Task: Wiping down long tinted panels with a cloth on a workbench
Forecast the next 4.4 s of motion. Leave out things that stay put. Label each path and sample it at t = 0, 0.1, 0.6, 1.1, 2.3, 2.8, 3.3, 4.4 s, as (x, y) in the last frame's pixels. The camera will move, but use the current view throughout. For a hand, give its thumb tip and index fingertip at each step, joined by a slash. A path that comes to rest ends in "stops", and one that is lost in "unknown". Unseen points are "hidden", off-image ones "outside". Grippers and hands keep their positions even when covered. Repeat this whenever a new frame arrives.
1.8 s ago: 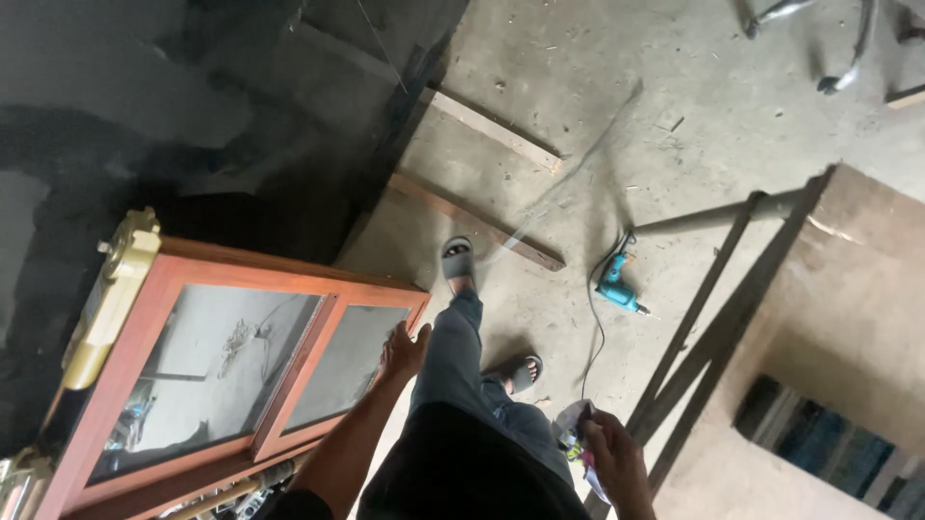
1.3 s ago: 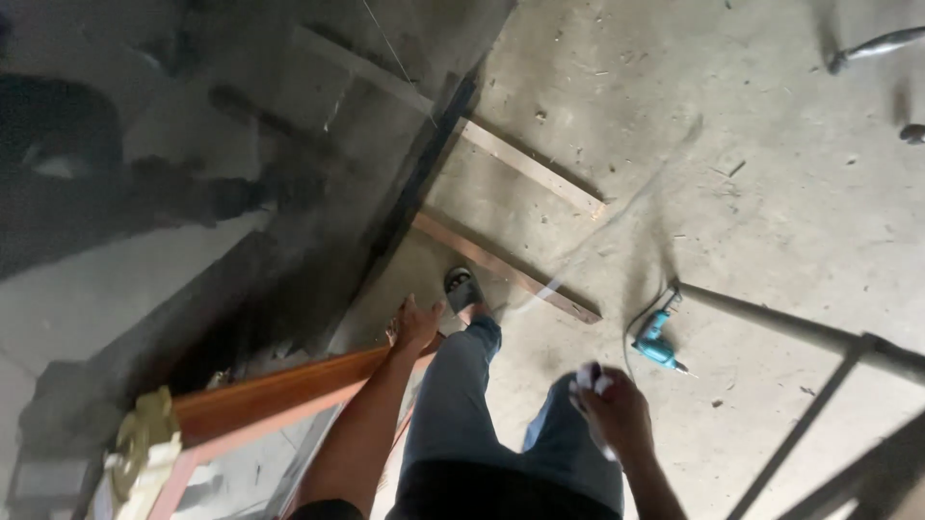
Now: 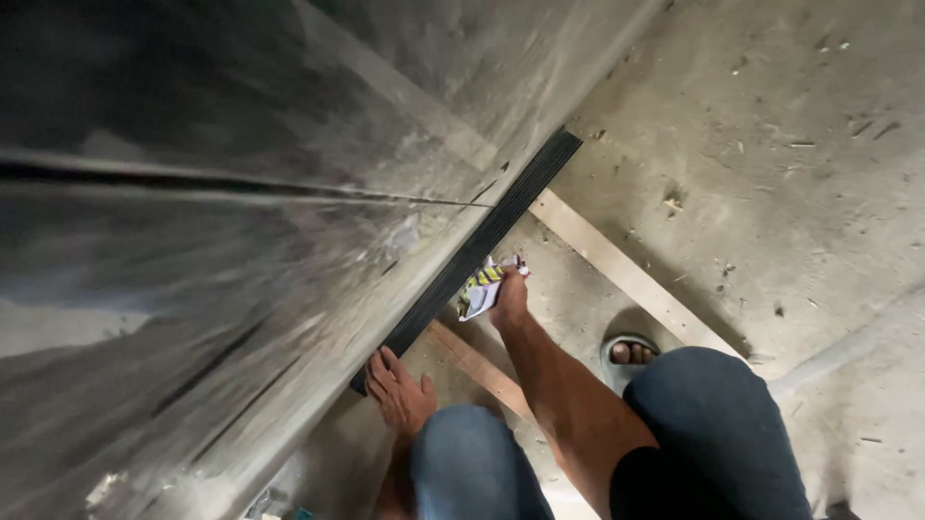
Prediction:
multicolored patterned cloth: (487, 286) (487, 285) (485, 278) (494, 291) outside hidden hidden outside
stack of long tinted glass panels: (470, 257) (471, 259) (475, 256) (490, 264) (764, 459) hidden hidden hidden
left hand: (426, 372)/(383, 351) (424, 368)/(384, 351) (422, 370)/(388, 347) (416, 358)/(399, 342) outside unknown
right hand: (497, 270)/(491, 265) (499, 264)/(489, 258) (503, 253)/(482, 251) (503, 238)/(482, 242) (848, 417)/(791, 407) unknown

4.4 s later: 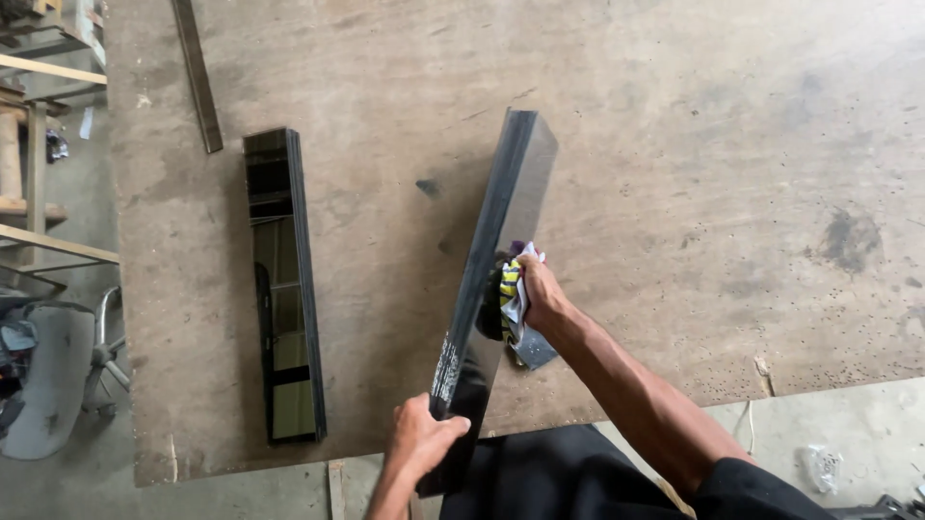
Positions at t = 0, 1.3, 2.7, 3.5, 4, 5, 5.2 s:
multicolored patterned cloth: (516, 292) (505, 297) (567, 392) (646, 170) (631, 185) (644, 234) (569, 390)
stack of long tinted glass panels: (488, 296) (483, 285) (481, 277) stops
long tinted glass panel: hidden (474, 289) (549, 337) (513, 313) (518, 306) (602, 362) (610, 373)
left hand: (462, 422)/(444, 424) (476, 448)/(406, 398) (424, 435)/(443, 415) (376, 392)/(407, 374) (375, 377)/(400, 370) (524, 481)/(516, 454) (525, 509)/(524, 499)
right hand: (515, 264)/(516, 271) (508, 281)/(512, 277) (559, 352)/(550, 377) (631, 201)/(623, 185) (601, 216)/(600, 194) (665, 308)/(627, 282) (603, 438)/(574, 386)

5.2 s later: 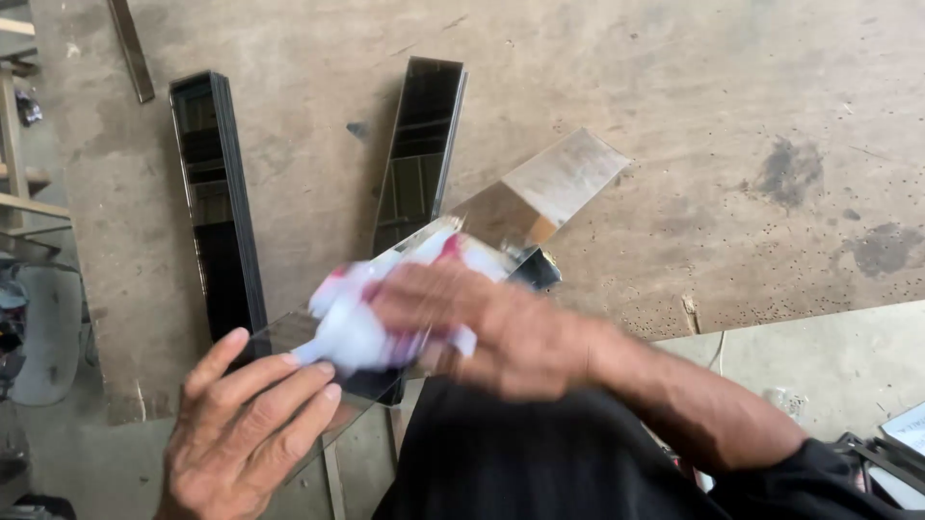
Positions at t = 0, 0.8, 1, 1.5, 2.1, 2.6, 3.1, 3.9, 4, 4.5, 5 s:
multicolored patterned cloth: (397, 300) (595, 134) (485, 218) (523, 140) (576, 73) (495, 185) (496, 56) (343, 260) (308, 290) (429, 356) (513, 376)
long tinted glass panel: (434, 282) (422, 281) (418, 280) (403, 213) (468, 54) (312, 157) (399, 289) (289, 242) (215, 260) (114, 311) (197, 248)
left hand: (326, 407)/(323, 398) (346, 408)/(311, 374) (342, 403)/(303, 367) (258, 258)/(251, 245) (431, 277)/(417, 102) (311, 226)/(314, 235) (369, 336)/(363, 356) (261, 265)/(297, 268) (179, 260)/(233, 261) outside (165, 239)/(178, 254)
right hand: (443, 348)/(390, 294) (583, 155)/(582, 152) (516, 240)/(502, 193) (509, 158)/(503, 155) (564, 78)/(550, 76) (480, 144)/(462, 171) (496, 67)/(471, 45) (369, 205)/(295, 214) (316, 256)/(259, 254) (410, 351)/(417, 359) (501, 347)/(505, 365)

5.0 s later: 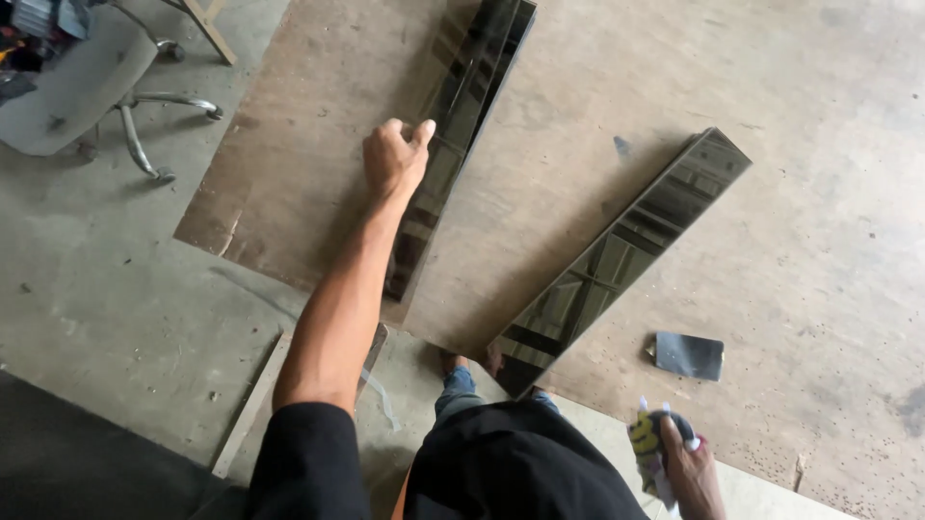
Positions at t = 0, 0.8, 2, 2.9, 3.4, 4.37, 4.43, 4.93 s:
multicolored patterned cloth: (658, 448) (631, 461) (626, 413) (621, 338) (648, 373) (735, 255) (756, 262) (780, 247)
long tinted glass panel: (451, 152) (451, 132) (437, 165) hidden hidden hidden hidden hidden
long tinted glass panel: hidden hidden (617, 256) (627, 264) (659, 324) (672, 304) (674, 302) (654, 295)
left hand: (428, 122)/(414, 140) (455, 125)/(400, 94) (531, 380)/(467, 338) (545, 409)/(496, 352) (564, 376)/(516, 309) (514, 282)/(560, 295) (538, 281)/(564, 295) (542, 300)/(540, 300)
right hand: (666, 417)/(644, 432) (636, 435)/(620, 445) (619, 419)/(619, 412) (608, 307)/(606, 319) (651, 344)/(641, 350) (709, 260)/(704, 228) (723, 260)/(716, 229) (748, 251)/(764, 229)

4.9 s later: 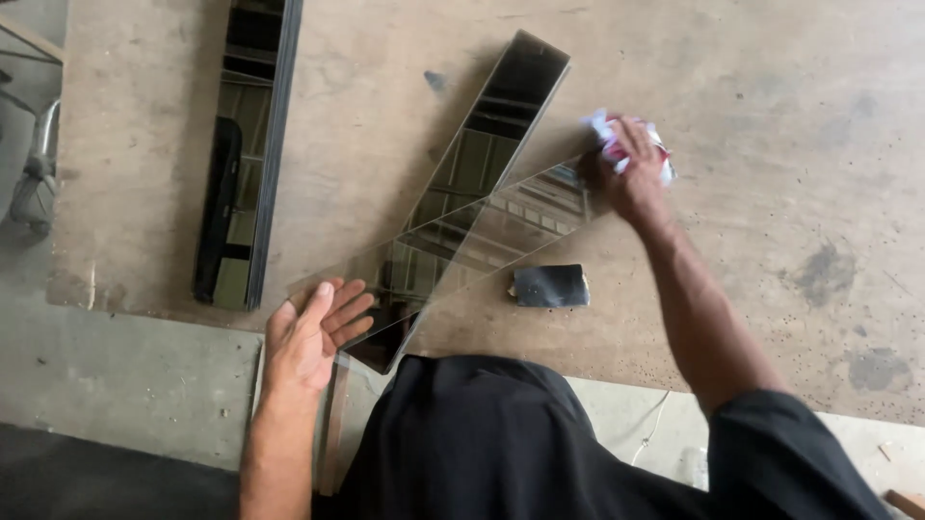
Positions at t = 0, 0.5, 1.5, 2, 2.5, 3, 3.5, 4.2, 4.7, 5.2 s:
multicolored patterned cloth: (627, 147) (437, 268) (684, 201) (651, 204) (643, 194) (335, 435) (366, 250) (662, 193) (775, 251) (649, 241)
long tinted glass panel: (470, 246) (494, 228) (485, 275) (506, 275) (476, 249) (463, 260) (482, 263) (483, 266) (557, 213) (672, 205)
left hand: (329, 288)/(339, 286) (327, 284)/(323, 279) (338, 334)/(364, 326) (336, 330)/(365, 315) (318, 349)/(294, 256) (174, 327)/(289, 255) (296, 305)/(318, 293) (306, 320)/(321, 322) (513, 408)/(327, 5) (354, 97)/(382, 99)
right hand: (598, 161)/(605, 132) (465, 283)/(454, 256) (654, 215)/(670, 183) (624, 203)/(618, 178) (607, 208)/(621, 176) (341, 470)/(319, 422) (358, 295)/(331, 256) (688, 186)/(674, 189) (858, 277)/(813, 207) (568, 427)/(637, 188)

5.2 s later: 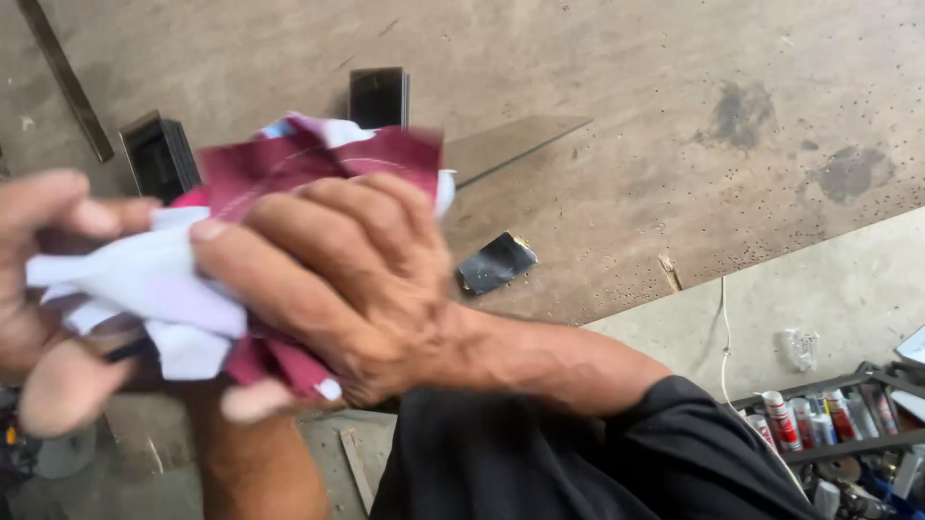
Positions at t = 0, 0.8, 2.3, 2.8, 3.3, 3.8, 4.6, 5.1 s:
multicolored patterned cloth: (260, 246) (517, 70) (551, 240) (539, 242) (533, 244) (393, 301) (468, 301) (446, 228)
long tinted glass panel: (455, 162) (369, 231) (173, 305) (185, 310) (185, 310) hidden hidden hidden
long tinted glass panel: hidden hidden hidden hidden (365, 241) (369, 245) (439, 262) (428, 246)
left hand: (126, 236)/(164, 220) (193, 350)/(221, 346) (191, 407)/(218, 382) (262, 438)/(246, 445) (405, 394)/(340, 377) (394, 410)/(326, 389) (311, 388)/(287, 356) (251, 350)/(310, 314)
right hand: (251, 408)/(233, 215) (502, 81)/(516, 69) (544, 225)/(560, 231) (531, 252)/(543, 246) (532, 257)/(542, 247) (349, 278)/(384, 291) (462, 266)/(463, 274) (446, 249)/(445, 232)

